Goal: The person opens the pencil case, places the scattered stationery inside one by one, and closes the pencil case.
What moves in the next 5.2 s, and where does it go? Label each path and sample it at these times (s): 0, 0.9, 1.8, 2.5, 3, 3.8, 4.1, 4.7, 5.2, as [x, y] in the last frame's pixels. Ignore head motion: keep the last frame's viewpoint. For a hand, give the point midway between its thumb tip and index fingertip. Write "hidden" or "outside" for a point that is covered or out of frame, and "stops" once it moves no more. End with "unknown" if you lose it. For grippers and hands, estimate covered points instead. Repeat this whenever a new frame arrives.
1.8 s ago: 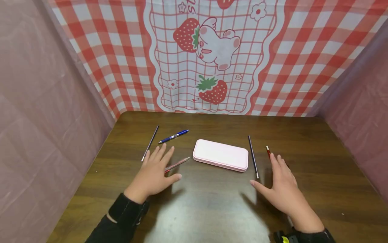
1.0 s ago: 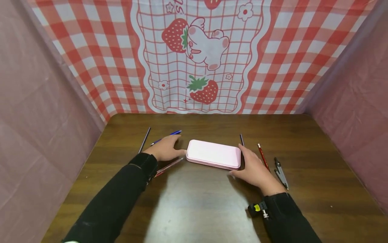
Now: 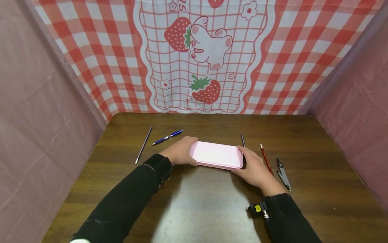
pink pencil case: [217, 155] [214, 156] [211, 175] [214, 170] [212, 171] [212, 169] [213, 170] [211, 172] [211, 173]
left hand: [201, 151] [197, 152] [194, 173] [212, 176] [214, 176] [215, 172] [213, 168] [199, 169] [199, 168]
right hand: [239, 157] [239, 154] [231, 172] [233, 172] [232, 173] stops

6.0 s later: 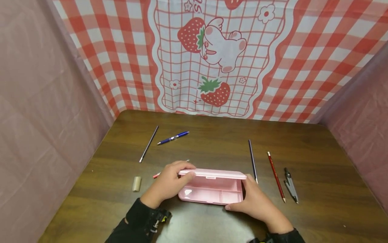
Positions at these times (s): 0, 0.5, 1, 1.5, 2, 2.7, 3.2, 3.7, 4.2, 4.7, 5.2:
pink pencil case: [212, 186] [212, 185] [212, 182] [213, 181] [213, 180] [211, 176] [212, 180] stops
left hand: [199, 171] [193, 161] [187, 158] [189, 156] [190, 157] [187, 154] [189, 156] [189, 162] [184, 170] [160, 172] [150, 176]
right hand: [231, 191] [231, 193] [233, 193] [233, 190] [233, 190] [236, 183] [236, 186] stops

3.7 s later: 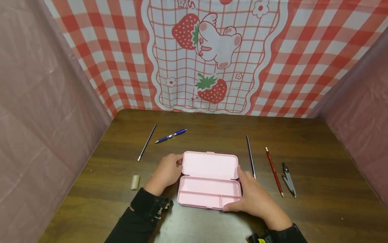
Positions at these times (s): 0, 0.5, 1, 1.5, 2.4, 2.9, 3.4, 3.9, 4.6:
beige eraser: [135, 182] [135, 182] hidden hidden [137, 180] [160, 174] [207, 189] [224, 197] [233, 197]
left hand: [187, 159] [181, 167] [157, 170] [148, 174] [140, 178] [163, 174] [209, 188] [227, 197] [236, 197]

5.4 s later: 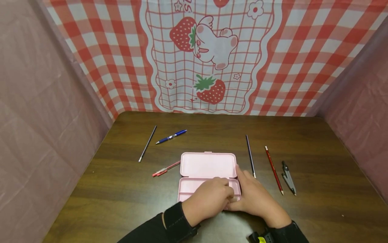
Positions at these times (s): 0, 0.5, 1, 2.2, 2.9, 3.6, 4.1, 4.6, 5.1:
red and clear pen: [167, 169] [167, 169] [167, 169] [167, 169] [169, 167] [168, 162] [171, 157] [189, 160] [198, 169]
left hand: [234, 198] [232, 201] [230, 202] [204, 172] [171, 164] [168, 163] [171, 161] [189, 163] [198, 170]

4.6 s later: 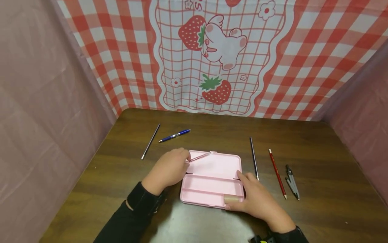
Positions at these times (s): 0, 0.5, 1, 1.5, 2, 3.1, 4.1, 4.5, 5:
red and clear pen: [193, 160] [203, 169] [212, 180] [214, 191] [215, 192] [212, 190] stops
left hand: [193, 163] [203, 170] [210, 180] [211, 187] [210, 189] [208, 187] [196, 162] [188, 144] [182, 135]

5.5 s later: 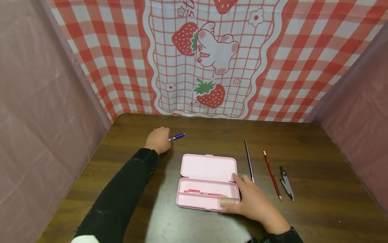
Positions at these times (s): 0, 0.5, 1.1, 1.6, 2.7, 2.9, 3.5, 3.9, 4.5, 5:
blue pen: [172, 139] [175, 139] [184, 137] [192, 150] [206, 176] [205, 175] [207, 184] [208, 189] stops
left hand: [172, 140] [174, 141] [183, 140] [190, 154] [202, 174] [202, 174] [206, 182] [206, 186] [206, 188] [205, 183]

